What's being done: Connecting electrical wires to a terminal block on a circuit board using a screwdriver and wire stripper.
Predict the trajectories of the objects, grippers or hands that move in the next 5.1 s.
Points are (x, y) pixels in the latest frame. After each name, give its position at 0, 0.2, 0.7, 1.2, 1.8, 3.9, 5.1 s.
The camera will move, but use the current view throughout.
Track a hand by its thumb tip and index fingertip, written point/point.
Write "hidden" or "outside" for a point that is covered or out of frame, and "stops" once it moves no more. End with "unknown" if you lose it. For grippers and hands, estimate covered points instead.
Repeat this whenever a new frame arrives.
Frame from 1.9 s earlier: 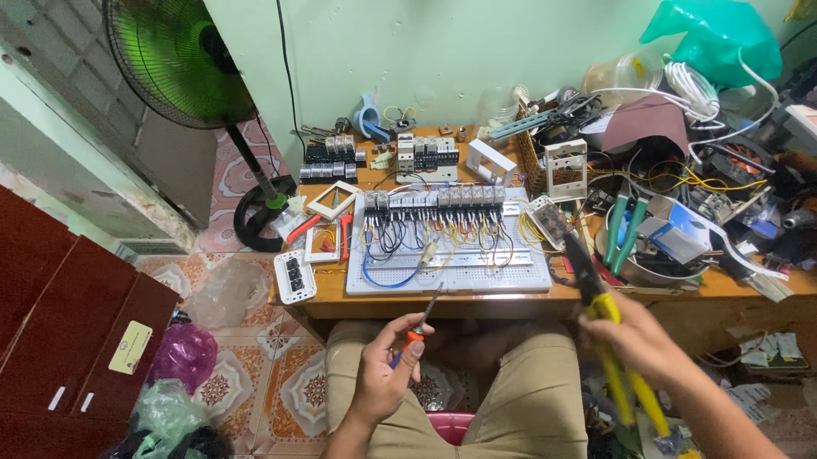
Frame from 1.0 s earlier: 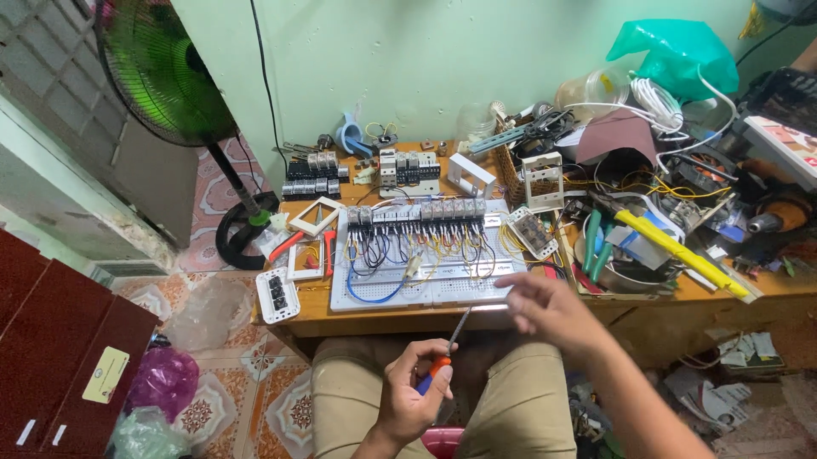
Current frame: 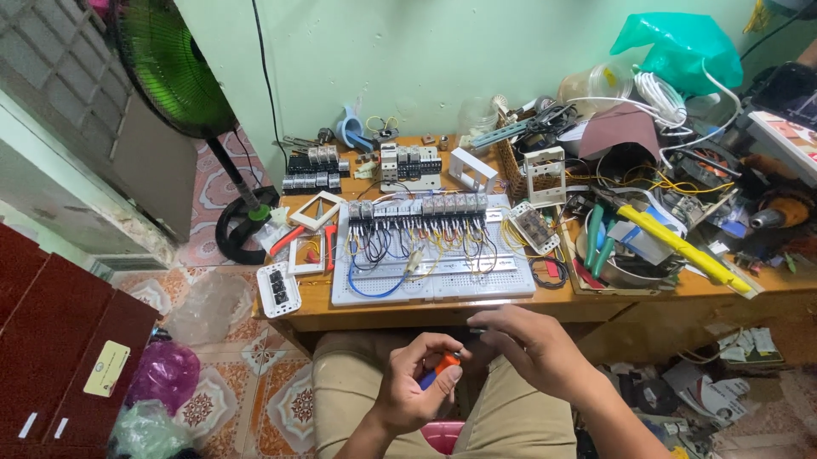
orange and blue screwdriver: (448, 363) (447, 352) (448, 354) (450, 381) (418, 399) (410, 349) (458, 267)
small cream terminal connector: (415, 260) (415, 260) (415, 260) (415, 260) (415, 260) (415, 260) (400, 238)
blue wire: (373, 295) (373, 295) (373, 295) (373, 295) (373, 295) (373, 295) (359, 279)
left hand: (459, 367)/(460, 349) (462, 360)/(459, 339) (462, 361)/(459, 344) (446, 394)/(458, 379) (433, 405)/(432, 391) (416, 344)/(422, 330) (401, 241)/(398, 233)
right hand: (490, 334)/(474, 319) (485, 337)/(473, 326) (482, 347)/(470, 341) (468, 379)/(477, 370) (462, 375)/(465, 380) (501, 411)/(500, 403) (463, 269)/(464, 258)

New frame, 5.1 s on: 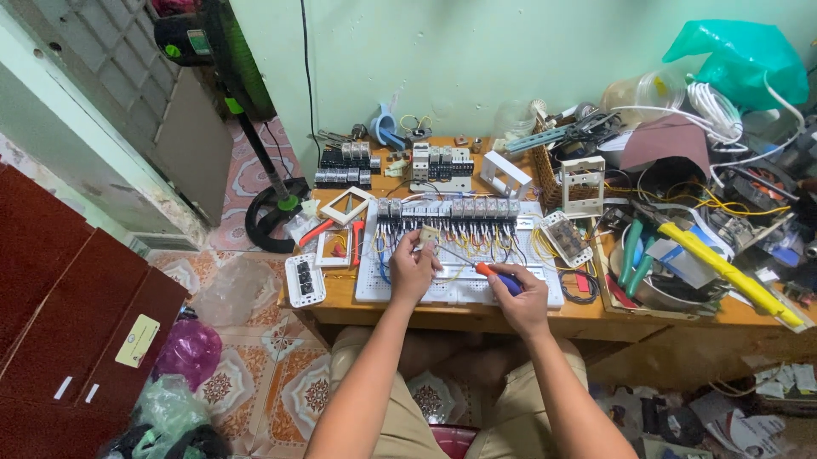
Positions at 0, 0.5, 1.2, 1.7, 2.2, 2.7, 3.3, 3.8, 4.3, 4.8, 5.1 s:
orange and blue screwdriver: (485, 270) (485, 268) (486, 255) (488, 255) (489, 256) (488, 257) (489, 259) (494, 257) (502, 261) (495, 260) (492, 256)
small cream terminal connector: (429, 237) (433, 234) (438, 237) (438, 239) (436, 237) (436, 237) (438, 237) (441, 238) (447, 240) stops
left hand: (429, 240)/(426, 232) (433, 243)/(427, 235) (435, 245)/(431, 237) (436, 246)/(432, 239) (437, 247)/(433, 239) (437, 248)/(433, 239) (438, 246)/(433, 238) (443, 248)/(436, 235) (449, 251)/(445, 240) (449, 252)/(448, 241) (450, 258)/(453, 246)
right hand: (491, 272)/(492, 262) (488, 274)/(489, 264) (487, 264)/(494, 245) (502, 250)/(504, 241) (499, 254)/(505, 238) (499, 255)/(507, 240) (502, 253)/(508, 242) (504, 255)/(514, 243) (511, 259)/(522, 249) (506, 260)/(513, 249) (496, 259)/(509, 244)

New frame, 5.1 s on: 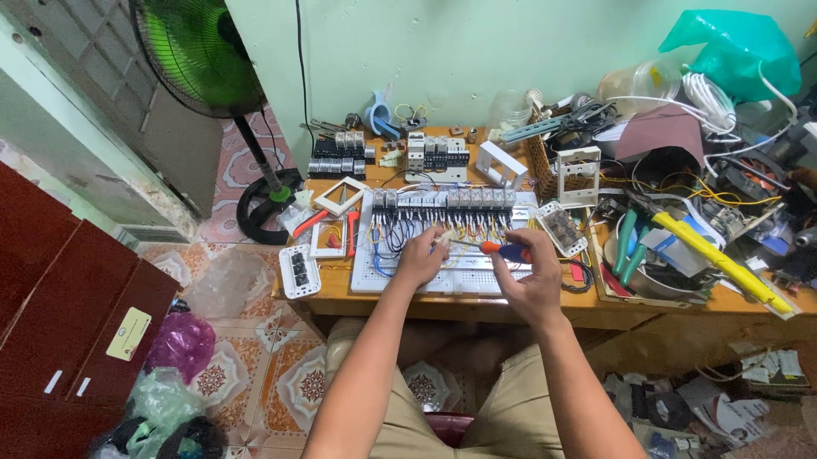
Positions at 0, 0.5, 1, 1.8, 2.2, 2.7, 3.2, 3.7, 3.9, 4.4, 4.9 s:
orange and blue screwdriver: (490, 247) (493, 240) (503, 239) (459, 234) (457, 235) (469, 232) stops
small cream terminal connector: (446, 237) (449, 235) (430, 226) (442, 229) (439, 228) (442, 232) (449, 240) stops
left hand: (447, 249)/(450, 238) (444, 238)/(449, 235) (426, 232)/(425, 223) (440, 237)/(435, 227) (434, 233)/(432, 225) (442, 237)/(438, 225) (454, 247)/(445, 238) (450, 241)/(446, 235) (447, 239)/(445, 232) (443, 236)/(441, 229) (428, 231)/(437, 237)
right hand: (494, 250)/(506, 235) (505, 235)/(513, 225) (491, 247)/(500, 233) (442, 230)/(442, 237) (438, 237)/(442, 233) (450, 229)/(455, 225) (450, 237)/(457, 245) (449, 239)/(457, 244) (449, 239)/(457, 243) (448, 240)/(455, 239) (453, 245)/(456, 233)

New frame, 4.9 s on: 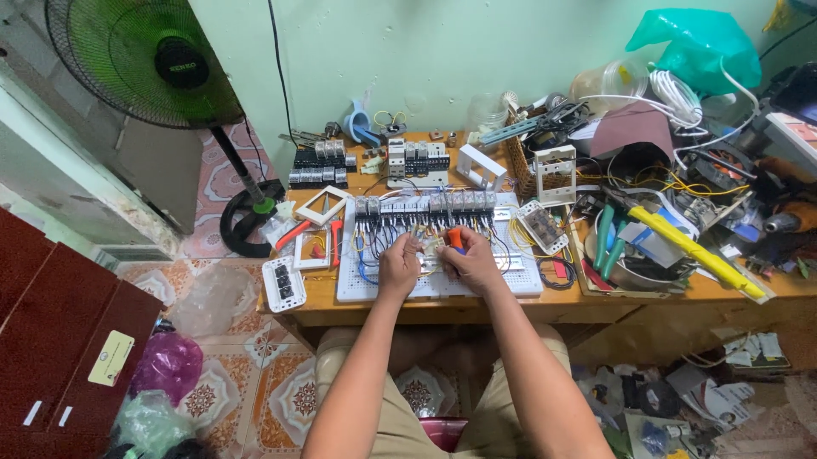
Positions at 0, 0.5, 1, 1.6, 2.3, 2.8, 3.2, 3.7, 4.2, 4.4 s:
orange and blue screwdriver: (456, 237) (478, 237) (480, 244) (478, 246) (481, 249) (482, 250) (482, 250) (477, 248) (441, 248) (440, 245)
small cream terminal connector: (433, 244) (416, 241) (424, 241) (428, 241) (325, 231) hidden hidden hidden hidden hidden
blue wire: (365, 277) (366, 278) (367, 279) (368, 282) (383, 283) (383, 283) (383, 283) (373, 280) stops
thin yellow wire: hidden (440, 261) (447, 259) (449, 245) (438, 264) (440, 262) (440, 264) (445, 236) hidden hidden
left hand: (412, 237)/(421, 243) (411, 237)/(420, 241) (426, 242)/(425, 244) (437, 247)/(434, 235) (328, 235)/(326, 231) (300, 245)/(297, 242) (394, 236)/(388, 230) (433, 244)/(430, 233) (415, 244)/(420, 234) (417, 245)/(423, 235)
right hand: (437, 250)/(440, 238) (456, 242)/(460, 233) (460, 246)/(465, 238) (459, 247)/(464, 242) (460, 250)/(465, 246) (462, 250)/(466, 246) (462, 251)/(467, 246) (456, 247)/(459, 240) (430, 253)/(432, 243) (434, 254)/(432, 241)

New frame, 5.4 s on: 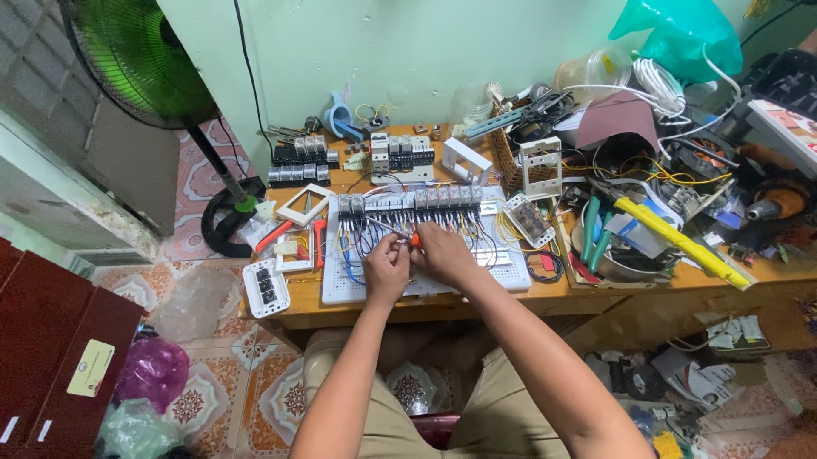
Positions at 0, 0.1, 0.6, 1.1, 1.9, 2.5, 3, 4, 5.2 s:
orange and blue screwdriver: (416, 240) (415, 238) (421, 270) (419, 275) (418, 274) (408, 276) (408, 272) (418, 243) (451, 228)
small cream terminal connector: hidden hidden (387, 227) (387, 227) (385, 227) (377, 227) (373, 229) (400, 239) (384, 227)
blue wire: (354, 278) (354, 276) (347, 271) (346, 268) (348, 267) (346, 266) (344, 264) (348, 275) (346, 270)
left hand: (401, 246)/(405, 239) (400, 244)/(405, 238) (387, 240)/(383, 220) (388, 241)/(382, 222) (388, 229)/(393, 234) (376, 230)/(382, 235) (372, 232)/(380, 236) (401, 239)/(403, 234) (383, 240)/(373, 222)
right hand: (413, 252)/(419, 241) (411, 250)/(418, 239) (413, 271)/(406, 244) (416, 286)/(409, 261) (418, 286)/(408, 262) (406, 287)/(401, 263) (409, 286)/(398, 264) (409, 249)/(408, 233) (442, 238)/(441, 228)

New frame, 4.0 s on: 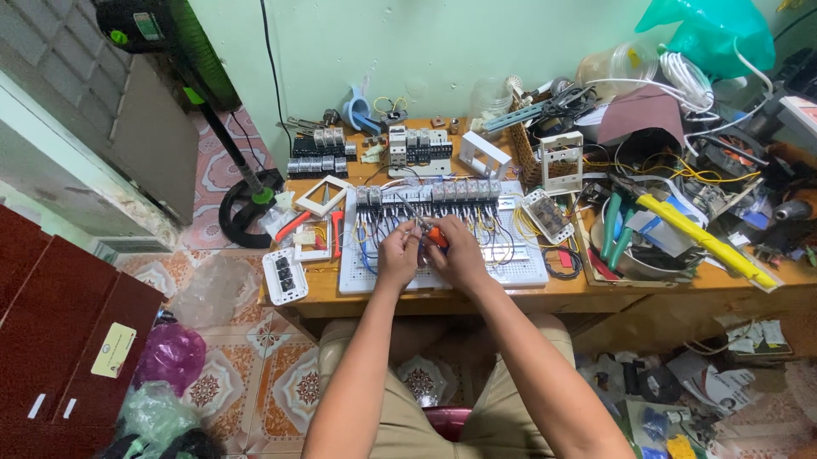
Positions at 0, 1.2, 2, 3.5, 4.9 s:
orange and blue screwdriver: (435, 235) (469, 220) (472, 260) (463, 223) (473, 218)
small cream terminal connector: (417, 229) (402, 217) (410, 220) (426, 224) (443, 227)
left hand: (419, 229)/(420, 225) (401, 231)/(392, 212) (411, 234)/(401, 213) (419, 233)/(420, 221) (437, 239)/(440, 226)
right hand: (426, 240)/(426, 224) (460, 230)/(459, 219) (466, 274)/(467, 259) (442, 228)/(445, 228) (451, 222)/(458, 223)

